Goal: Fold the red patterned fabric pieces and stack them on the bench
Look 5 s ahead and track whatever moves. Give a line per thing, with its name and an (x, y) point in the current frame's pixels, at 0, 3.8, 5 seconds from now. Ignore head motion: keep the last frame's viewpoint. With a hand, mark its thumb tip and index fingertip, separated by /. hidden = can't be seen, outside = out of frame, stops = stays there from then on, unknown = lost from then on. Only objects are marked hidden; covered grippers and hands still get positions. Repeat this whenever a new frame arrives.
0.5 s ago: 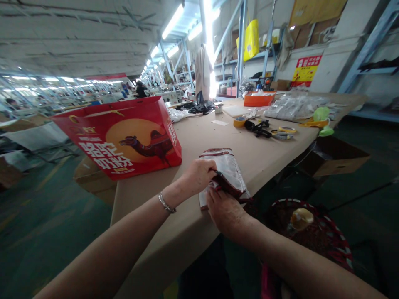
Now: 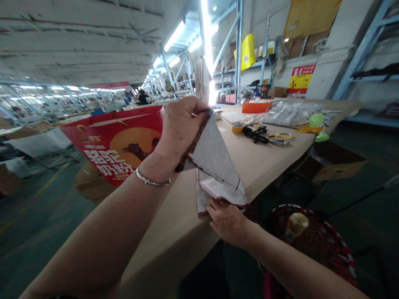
red patterned fabric piece with white lining: (215, 156) hidden (329, 247)
red patterned fabric piece with white lining: (212, 191) (212, 191) (230, 176)
left hand: (203, 117)/(208, 116) (215, 215)/(219, 212) (223, 184)/(221, 183)

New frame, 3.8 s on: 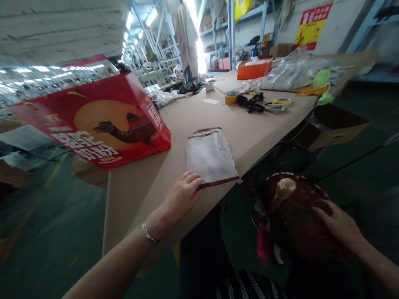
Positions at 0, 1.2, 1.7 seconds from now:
red patterned fabric piece with white lining: (211, 158) (211, 148) (241, 201)
left hand: (202, 188)/(207, 185) (205, 157)/(203, 157) (207, 159)/(207, 151)

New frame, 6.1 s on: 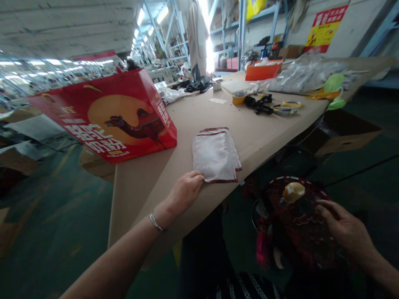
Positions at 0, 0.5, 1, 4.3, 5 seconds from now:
red patterned fabric piece with white lining: (214, 156) (212, 153) (212, 157) (303, 226) (295, 236)
left hand: (202, 181)/(205, 184) (202, 177)/(201, 182) (201, 181)/(205, 186) (198, 170)/(203, 170) (195, 163)/(196, 167)
right hand: (317, 210)/(314, 205) (210, 181)/(210, 175) (222, 177)/(219, 176) (316, 215)/(310, 209) (211, 171)/(210, 162)

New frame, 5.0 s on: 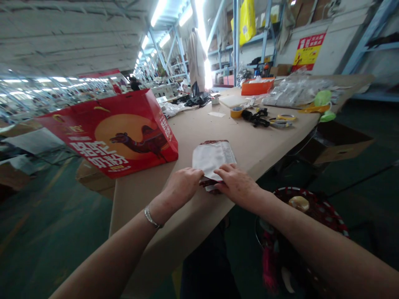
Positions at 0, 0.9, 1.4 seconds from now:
left hand: (199, 177)/(200, 181) (198, 178)/(196, 183) (191, 180)/(194, 185)
right hand: (215, 185)/(214, 176) (203, 184)/(209, 181) (223, 166)/(219, 162)

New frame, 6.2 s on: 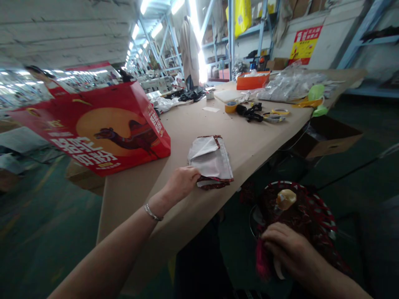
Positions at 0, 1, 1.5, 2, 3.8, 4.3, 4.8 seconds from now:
red patterned fabric piece with white lining: (209, 159) (195, 166) (194, 172) (199, 164) hidden hidden (351, 275)
left hand: (198, 175)/(199, 181) (180, 161)/(183, 162) (183, 169)/(184, 170) (187, 186)/(190, 186) unknown
right hand: (270, 238)/(263, 239) (208, 178)/(212, 179) (184, 173)/(182, 156) (219, 143)/(212, 144) unknown

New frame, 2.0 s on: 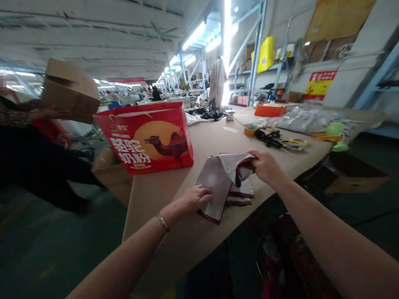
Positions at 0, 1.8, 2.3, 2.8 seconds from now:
red patterned fabric piece with white lining: (223, 179) hidden hidden outside

